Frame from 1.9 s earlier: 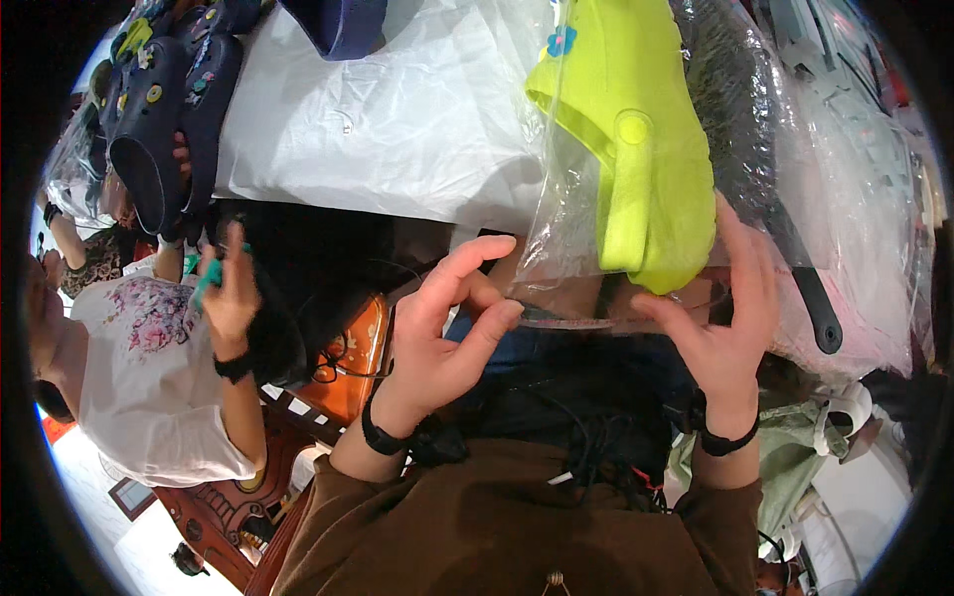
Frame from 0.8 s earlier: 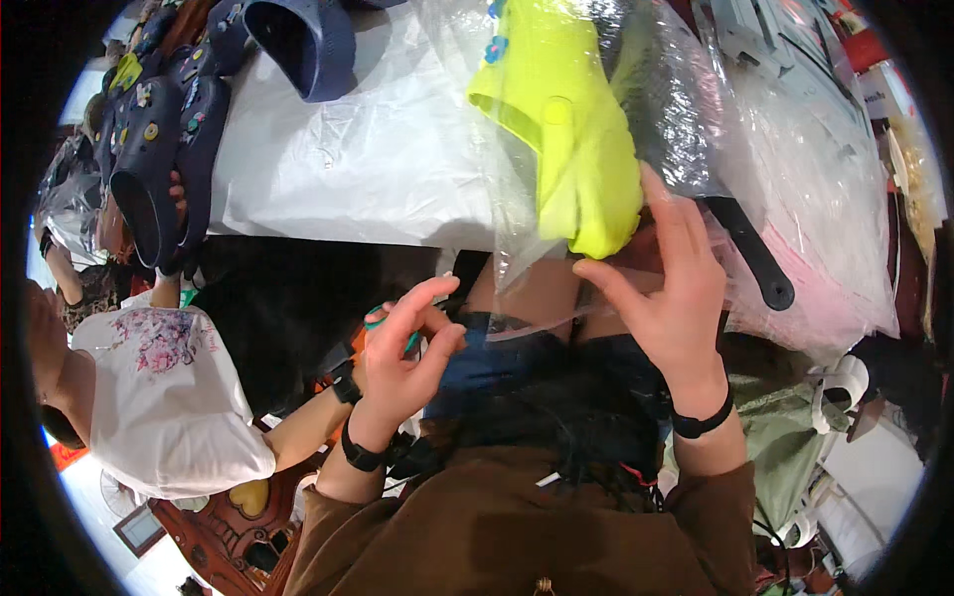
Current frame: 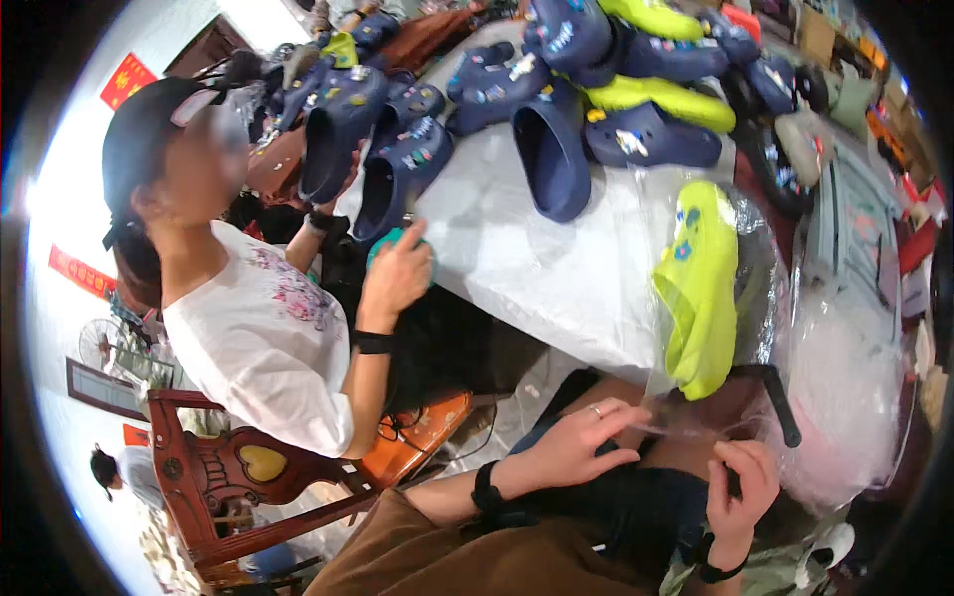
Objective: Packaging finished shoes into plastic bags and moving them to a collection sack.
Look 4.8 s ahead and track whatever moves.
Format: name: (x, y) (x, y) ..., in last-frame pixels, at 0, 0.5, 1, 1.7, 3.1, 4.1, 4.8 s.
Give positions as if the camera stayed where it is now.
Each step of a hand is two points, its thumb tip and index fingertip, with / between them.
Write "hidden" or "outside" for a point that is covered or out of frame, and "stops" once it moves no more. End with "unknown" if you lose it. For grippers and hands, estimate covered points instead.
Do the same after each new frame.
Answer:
lime green clog in a clear plastic bag: (707, 291) (711, 302) (708, 306) (697, 335) (695, 290) outside (706, 576)
left hand: (633, 457)/(644, 415) (649, 442)/(649, 362) (623, 422)/(626, 363) (616, 402)/(631, 374) (598, 378)/(624, 342) (644, 508)/(665, 496) (621, 453)/(639, 446)
right hand: (712, 464)/(722, 450) (743, 458)/(754, 446) (764, 460)/(770, 452) (780, 492)/(781, 494) (648, 392)/(729, 331) unknown

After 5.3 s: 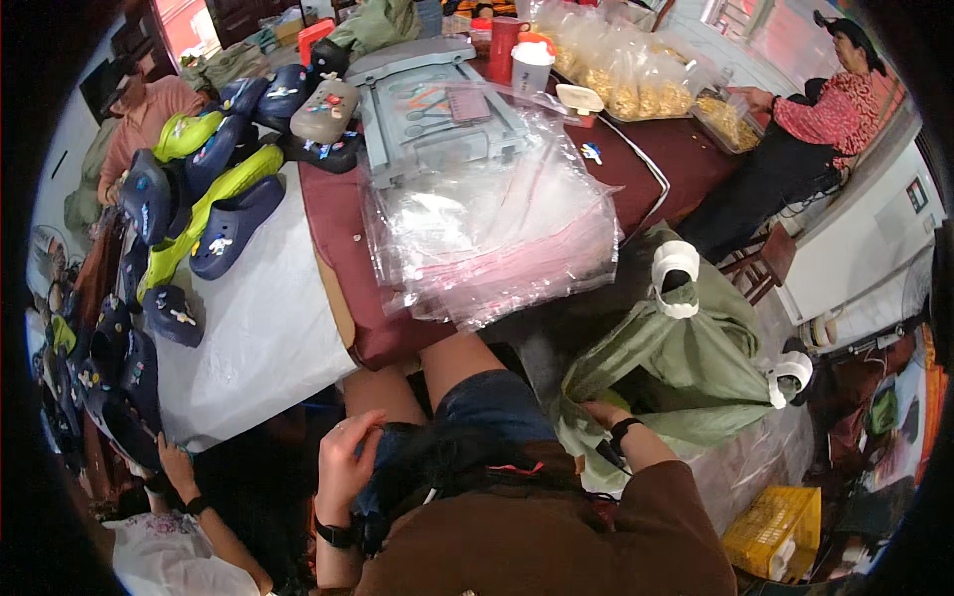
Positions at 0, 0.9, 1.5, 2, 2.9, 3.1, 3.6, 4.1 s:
clear plastic bag: hidden hidden (488, 213) (499, 219) (284, 205) (301, 253) (305, 257) (304, 277)
left hand: (381, 428)/(384, 413) (374, 431)/(373, 415) (443, 347)/(435, 279) unknown
right hand: (578, 404)/(579, 403) (625, 340)/(631, 316) (449, 162)/(449, 148) (465, 205)/(472, 204) (389, 221)/(384, 225) (386, 235)/(384, 239) (355, 291)/(343, 241) (363, 319)/(358, 284)

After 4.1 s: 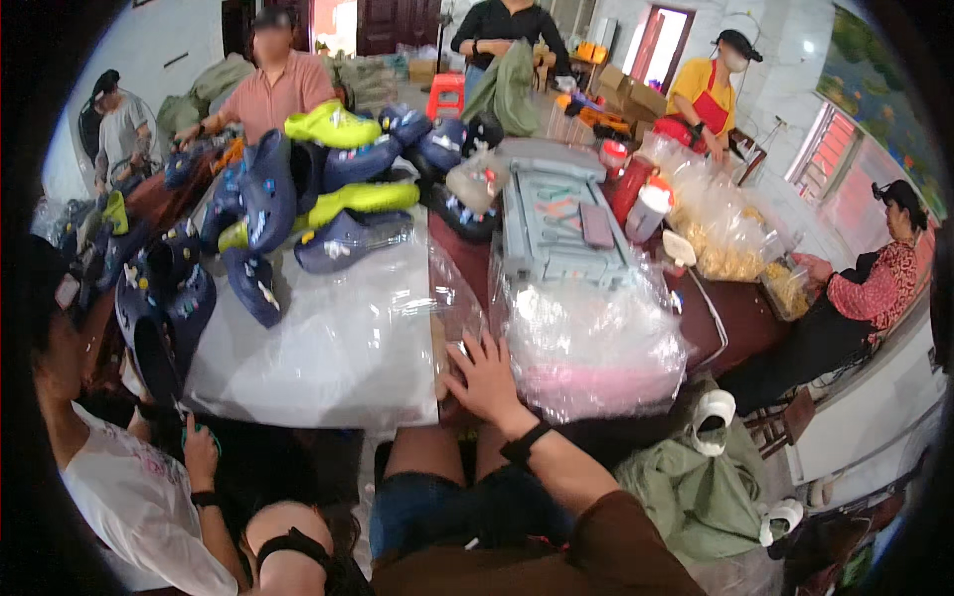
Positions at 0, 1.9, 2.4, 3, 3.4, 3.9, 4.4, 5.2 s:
grey-beige clog with charms: (477, 179) (477, 179) (477, 179) (477, 179) (477, 179) (477, 177) (395, 279) (489, 291)
right hand: (447, 377)/(454, 345) (449, 374)/(453, 346) (454, 369)/(460, 341) (457, 346)/(470, 311) (470, 227)/(492, 184) (469, 220)/(487, 190) (410, 321)/(396, 287) (510, 294)/(505, 281)

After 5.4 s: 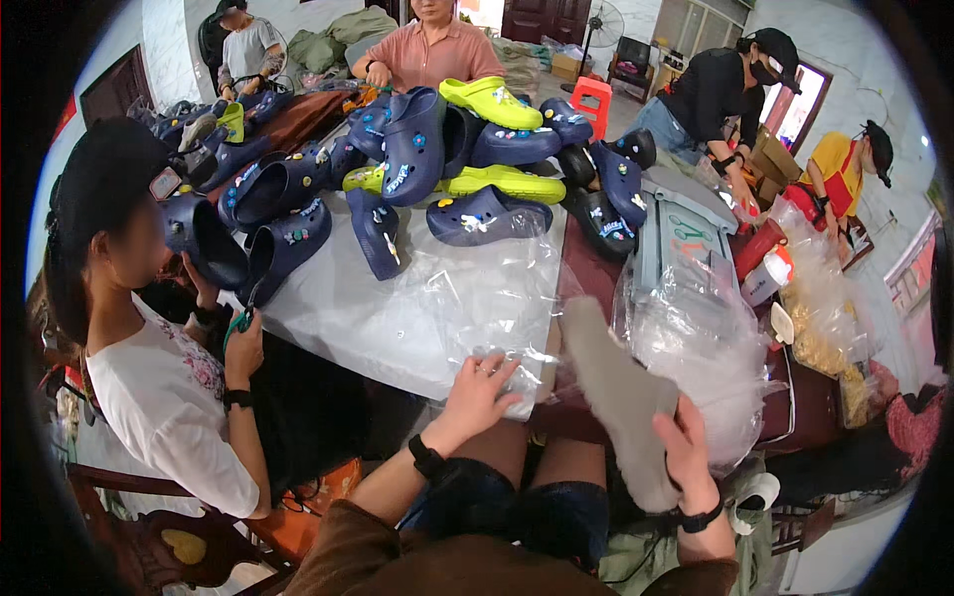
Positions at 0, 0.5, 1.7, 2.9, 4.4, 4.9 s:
clear plastic bag: (499, 313) (508, 308) (516, 330) (531, 308) (515, 330) (514, 328)
grey-beige clog with charms: (626, 402) (605, 462) (538, 353) (582, 303) (593, 333) (594, 334)
left hand: (518, 399)/(519, 362) (501, 379)/(503, 373) (485, 409)/(468, 357) (489, 410)/(480, 366) (492, 544)/(527, 536) (492, 545)/(523, 544)
right hand: (657, 413)/(650, 385) (606, 469)/(619, 465) (505, 433)/(530, 381) (579, 360)/(596, 348) (571, 366)/(587, 360) (569, 368)/(588, 360)

